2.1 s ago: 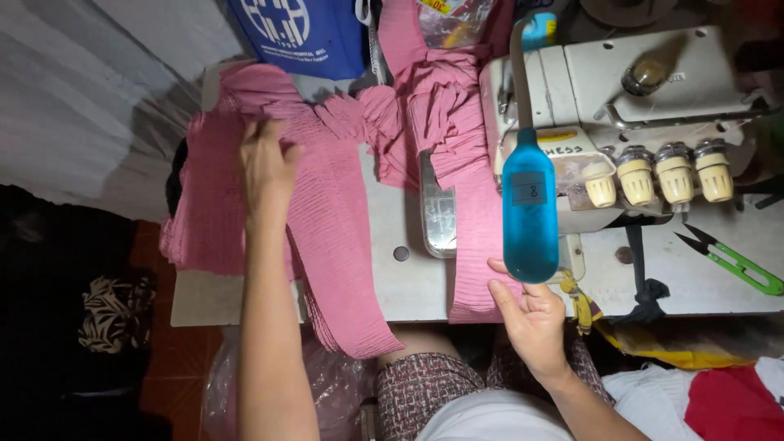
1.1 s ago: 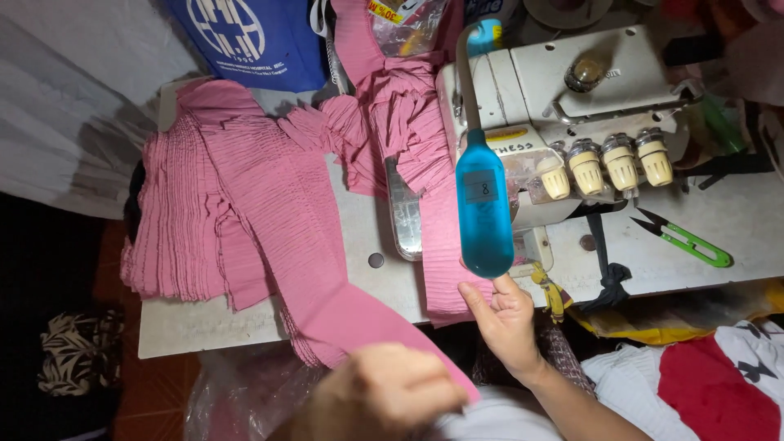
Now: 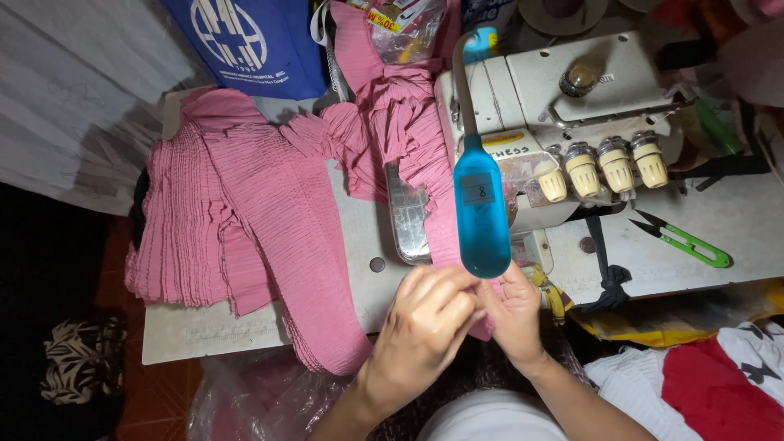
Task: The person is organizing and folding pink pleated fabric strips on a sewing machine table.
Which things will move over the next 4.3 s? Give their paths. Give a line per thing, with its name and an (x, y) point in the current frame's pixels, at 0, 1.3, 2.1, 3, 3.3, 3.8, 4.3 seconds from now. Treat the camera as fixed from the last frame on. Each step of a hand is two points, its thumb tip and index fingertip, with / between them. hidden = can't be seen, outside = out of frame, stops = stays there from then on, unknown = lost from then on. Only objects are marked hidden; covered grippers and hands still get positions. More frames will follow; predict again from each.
heap of sewn pink fabric strips: (390, 120) (390, 120) (377, 103) (351, 130) stops
pink pleated fabric strip: (478, 326) (455, 289) (450, 237) (445, 221) (443, 219) (444, 212) (436, 198)
left hand: (483, 307)/(470, 308) (451, 200)/(451, 203) (392, 146)/(388, 129) (284, 157)/(275, 158) (313, 199)/(303, 177) (251, 181)/(252, 169) (245, 143)/(231, 138)
right hand: (475, 277)/(474, 266) (479, 274)/(485, 260) (469, 284)/(468, 266) (467, 284)/(468, 265) (466, 286)/(467, 263) (463, 288)/(465, 264) (463, 281)/(466, 256)

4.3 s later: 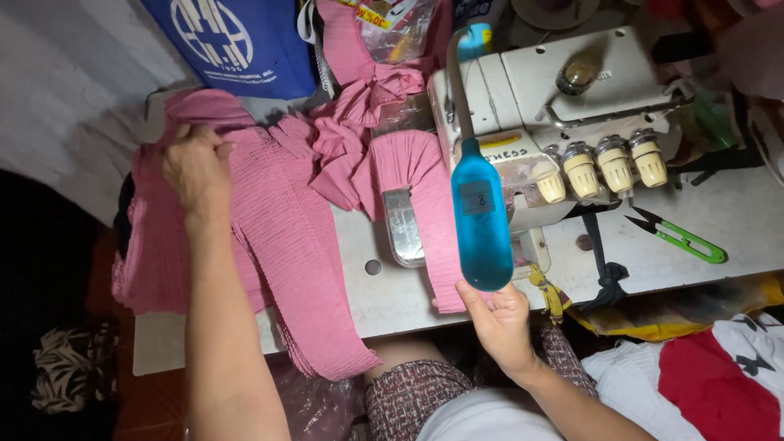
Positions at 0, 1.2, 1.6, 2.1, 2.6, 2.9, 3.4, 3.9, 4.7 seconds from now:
pink pleated fabric strip: (431, 202) (398, 157) stops
pink pleated fabric strip: (292, 251) (291, 252) (285, 245) (413, 386) (456, 305) (458, 307) (467, 311) (449, 248) (440, 238)
left hand: (234, 147)/(219, 143) (222, 185)/(199, 194) (199, 174)/(195, 178) (466, 341)/(474, 312) (449, 237)/(455, 243) (445, 221)/(446, 227) (460, 252)/(461, 226) (235, 187)/(224, 162) (153, 209)/(157, 216)
right hand: (460, 287)/(463, 261) (564, 212)/(587, 181) (498, 249)/(494, 284) (452, 330)/(437, 322) (470, 280)/(453, 270) (469, 271)/(451, 260) (470, 274)/(461, 261) (460, 288)/(457, 266) (459, 299)/(479, 255)

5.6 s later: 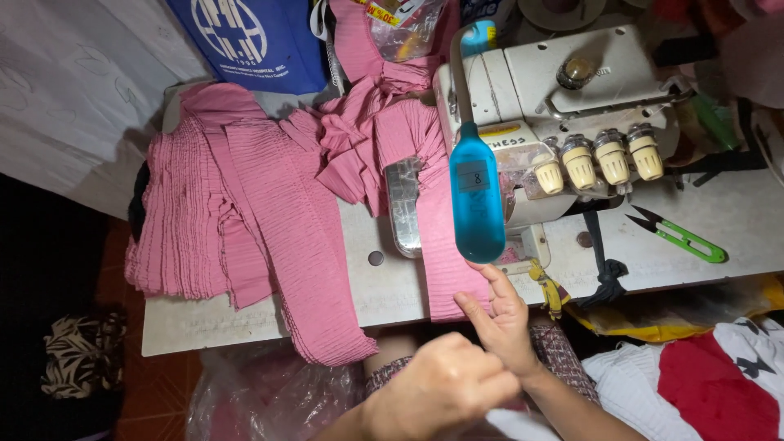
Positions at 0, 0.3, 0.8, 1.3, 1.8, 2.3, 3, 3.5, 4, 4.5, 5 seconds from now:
heap of sewn pink fabric strips: (353, 137) (353, 137) (353, 137) (353, 137) (353, 137) (365, 109) (364, 127) stops
pink pleated fabric strip: (439, 220) (437, 212) (434, 186) (427, 150) hidden hidden hidden hidden hidden hidden hidden
pink pleated fabric strip: (398, 374) (479, 334) (481, 284) (456, 287) (458, 285) (441, 228) (438, 232) (440, 234) (439, 236) (444, 233) (438, 210)
pink pleated fabric strip: hidden hidden (292, 231) (292, 231) (292, 231) (292, 231) (292, 231) (293, 226) (311, 268) (419, 412) (465, 301)
left hand: (506, 389)/(494, 394) (495, 331)/(477, 320) (473, 268)/(472, 267) (461, 226)/(466, 212) (446, 192)/(451, 184) (396, 151)/(398, 144) (243, 137)/(247, 138) (224, 131)/(219, 119) (330, 291)/(328, 279) (485, 388)/(493, 393) (471, 279)/(458, 281)
right hand: (460, 294)/(468, 260) (459, 300)/(467, 259) (466, 269)/(468, 243) (473, 276)/(490, 236) (482, 253)/(483, 225) (460, 274)/(461, 259) (454, 291)/(456, 263) (458, 286)/(462, 252) (458, 289)/(461, 260) (471, 287)/(478, 254) (472, 262)/(466, 243)

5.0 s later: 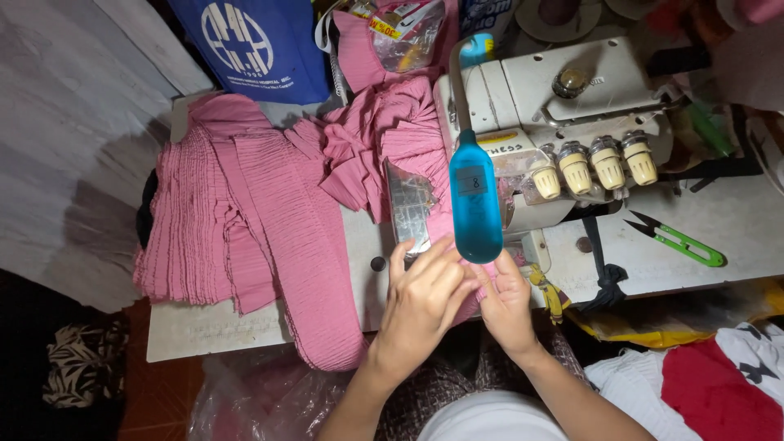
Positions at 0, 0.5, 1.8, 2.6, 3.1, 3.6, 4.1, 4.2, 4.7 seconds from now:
pink pleated fabric strip: (441, 214) (423, 154) hidden hidden hidden hidden hidden hidden hidden
pink pleated fabric strip: (468, 304) (462, 296) (439, 241) (440, 248) (439, 248) (442, 239) (438, 210) (438, 207) (425, 160)
pink pleated fabric strip: (294, 245) (294, 245) (294, 245) (315, 265) (492, 391) (476, 320) (481, 298) (475, 304) (458, 295)
left hand: (474, 282)/(461, 284) (468, 228)/(458, 207) (256, 150)/(256, 141) (364, 295)/(385, 285) (498, 379)/(498, 389) (485, 326)/(475, 322) (477, 283)/(468, 285) (471, 270)/(472, 257) (453, 223)/(454, 222)
right hand: (474, 266)/(468, 247) (478, 281)/(496, 244) (458, 292)/(457, 271) (460, 288)/(463, 260) (461, 298)/(465, 270) (473, 284)/(474, 263) (470, 275)/(468, 249) (475, 266)/(471, 250) (479, 274)/(495, 243)

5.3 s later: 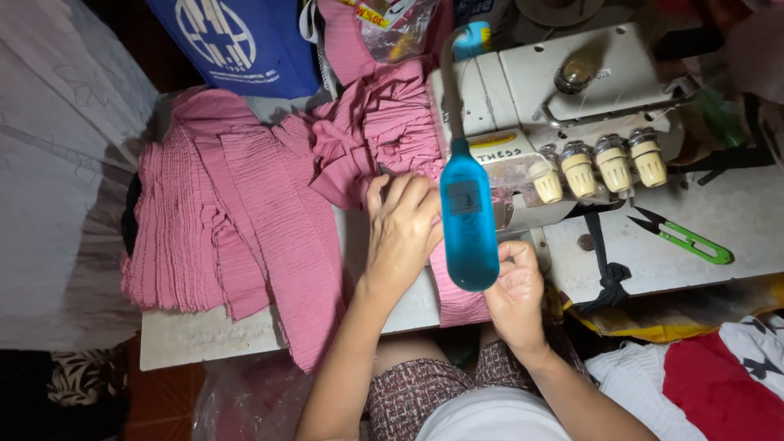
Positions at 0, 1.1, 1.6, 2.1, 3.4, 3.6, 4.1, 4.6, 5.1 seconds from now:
heap of sewn pink fabric strips: (368, 127) (368, 127) (368, 127) (368, 127) (368, 127) (368, 127) (368, 127) (368, 127) (358, 103)
pink pleated fabric strip: (456, 294) (446, 252) (436, 254) (440, 255) (443, 225) (437, 208) hidden hidden hidden
pink pleated fabric strip: (284, 243) (284, 243) (291, 251) (288, 265) (481, 306) (464, 324) (453, 313) (443, 271) (434, 236)
left hand: (449, 216)/(441, 208) (246, 145)/(235, 120) (236, 142)/(220, 146) (201, 213)/(194, 205) (476, 290)/(471, 291) (462, 267)/(465, 256) (466, 222)/(450, 208) (437, 186)/(428, 171) (331, 97)/(322, 95)
right hand: (480, 264)/(495, 258) (455, 287)/(455, 262) (455, 296)/(454, 272) (459, 294)/(462, 266) (467, 276)/(475, 250) (494, 275)/(489, 248) (475, 283)/(474, 255) (465, 282)/(467, 255) (461, 288)/(462, 264)

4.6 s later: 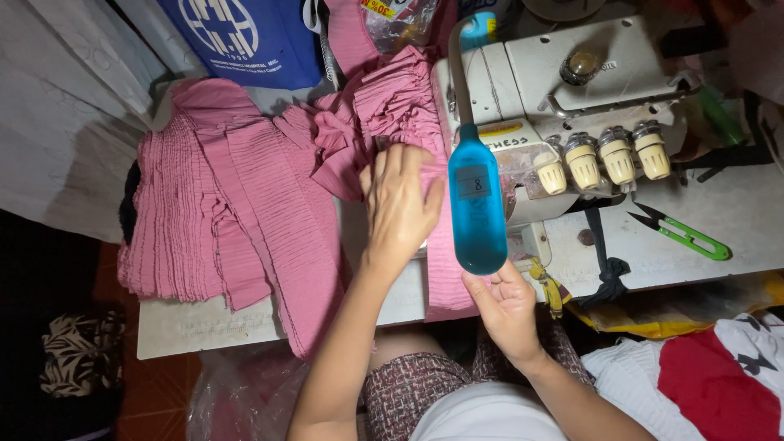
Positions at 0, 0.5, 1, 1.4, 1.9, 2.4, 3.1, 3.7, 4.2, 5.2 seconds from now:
heap of sewn pink fabric strips: (370, 115) (360, 96) (335, 105) stops
pink pleated fabric strip: (445, 263) (437, 228) (431, 216) (431, 210) (428, 205) (429, 203) (405, 128) (405, 128) (405, 128) hidden
pink pleated fabric strip: (284, 233) (284, 233) (284, 233) (284, 233) (269, 234) (324, 281) (456, 294) (454, 290) (441, 258) (432, 233)
left hand: (438, 180)/(430, 165) (333, 90)/(323, 87) (217, 149)/(227, 126) (253, 131)/(248, 117) (209, 127)/(202, 119) (407, 342)/(406, 335) (458, 241)/(450, 248) (444, 203)/(450, 208) (432, 182)/(434, 175) (234, 126)/(229, 113)
right hand: (465, 277)/(467, 250) (460, 283)/(461, 259) (460, 282)/(462, 256) (457, 288)/(459, 261) (457, 285)/(461, 256) (461, 273)/(469, 243) (494, 258)/(477, 241) (478, 265)/(495, 236) (463, 274)/(467, 254) (455, 288)/(455, 260)

